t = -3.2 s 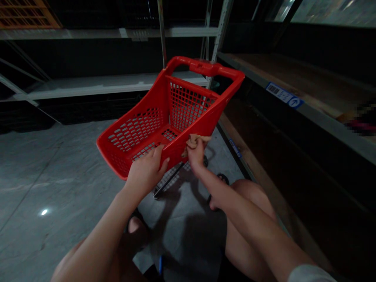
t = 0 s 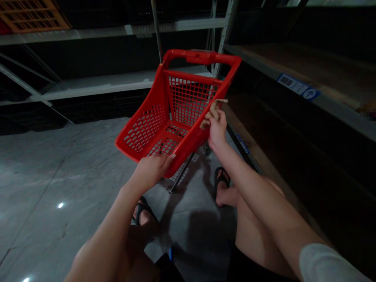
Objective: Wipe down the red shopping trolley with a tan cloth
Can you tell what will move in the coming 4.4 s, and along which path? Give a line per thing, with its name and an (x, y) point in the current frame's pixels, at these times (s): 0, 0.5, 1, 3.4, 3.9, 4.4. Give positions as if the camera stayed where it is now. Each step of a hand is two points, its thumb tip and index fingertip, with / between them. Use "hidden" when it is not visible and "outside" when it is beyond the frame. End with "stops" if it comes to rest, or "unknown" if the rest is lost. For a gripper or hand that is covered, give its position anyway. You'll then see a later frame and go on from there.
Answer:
tan cloth: (213, 112) (195, 138) (202, 128) (190, 154) (203, 124) (199, 132)
left hand: (172, 157)/(165, 167) (177, 154)/(169, 164) (176, 153)/(168, 162) (171, 159)/(169, 157) (172, 165)/(173, 154) (158, 162)/(153, 161)
right hand: (210, 118)/(213, 112) (190, 147)/(189, 140) (196, 137)/(196, 130) (185, 156)/(186, 155) (202, 129)/(202, 123) (194, 142)/(194, 136)

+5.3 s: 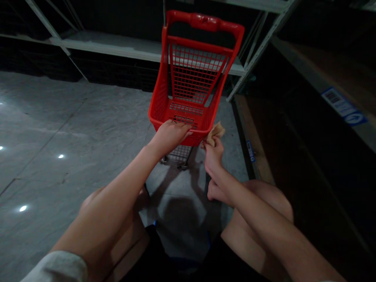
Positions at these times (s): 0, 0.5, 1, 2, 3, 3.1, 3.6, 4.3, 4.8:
red shopping trolley: (191, 88) (183, 87) (183, 86) (191, 86) (196, 88) (194, 87) (188, 86) (188, 88) (191, 89)
tan cloth: (214, 135) (214, 131) (205, 136) (184, 145) (190, 148) (191, 146) (196, 150) (180, 136) (187, 141)
left hand: (190, 133)/(189, 130) (187, 131)/(191, 128) (166, 127)/(166, 128) (179, 132)/(177, 134) (183, 140)/(186, 142) (183, 141)/(187, 142) (195, 154)/(209, 138) (181, 137)/(179, 131) (187, 141)/(186, 137)
right hand: (203, 144)/(206, 140) (205, 142)/(207, 135) (204, 141)/(205, 135) (185, 150)/(182, 150) (184, 152)/(180, 151) (182, 152)/(178, 152) (190, 148)/(188, 140) (187, 126)/(183, 123) (201, 123)/(195, 128)

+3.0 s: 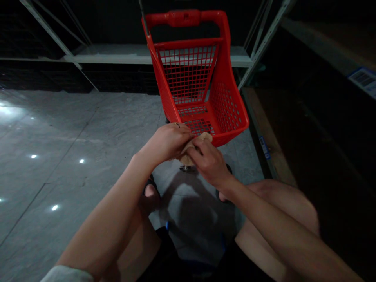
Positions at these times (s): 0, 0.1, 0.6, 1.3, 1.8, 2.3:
red shopping trolley: (197, 86) (195, 85) (188, 86) (189, 87) (192, 88) (189, 90)
tan cloth: (195, 149) (197, 147) (200, 151) (184, 137) (192, 142) (205, 157)
left hand: (187, 141)/(191, 143) (188, 142)/(192, 143) (199, 156)/(213, 138) (185, 138)/(183, 133) (192, 142)/(191, 137) (204, 161)/(203, 157)
right hand: (189, 153)/(185, 153) (187, 154)/(184, 154) (195, 150)/(192, 141) (191, 127)/(186, 124) (205, 123)/(199, 128) (204, 120)/(197, 126)

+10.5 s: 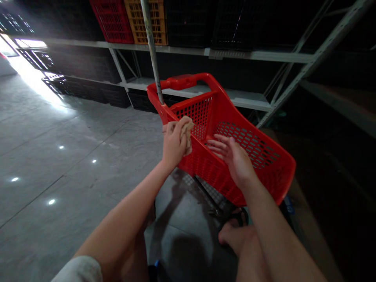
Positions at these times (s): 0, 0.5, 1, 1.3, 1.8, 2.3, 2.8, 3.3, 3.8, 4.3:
red shopping trolley: (214, 141) (213, 143) (213, 150) (208, 160) (195, 162) (190, 167) (190, 166) (189, 168) (194, 175) (200, 183)
tan cloth: (186, 132) (201, 156) (173, 128) (172, 144) (157, 123) hidden hidden hidden (169, 127) (211, 121)
left hand: (186, 134)/(191, 123) (209, 162)/(219, 154) (171, 120)/(176, 113) (169, 128)/(179, 121) (156, 110)/(162, 104) (175, 103)/(179, 101) (197, 100)/(199, 99) (212, 105)/(213, 105) (176, 117)/(186, 105) (215, 116)/(214, 110)
right hand: (231, 135)/(213, 136) (233, 145)/(218, 141) (213, 158)/(203, 151) (190, 153)/(180, 148) (226, 138)/(219, 124) (217, 143)/(213, 134) (219, 143)/(217, 124) (225, 134)/(224, 109) (232, 139)/(230, 117) (242, 147)/(238, 124)

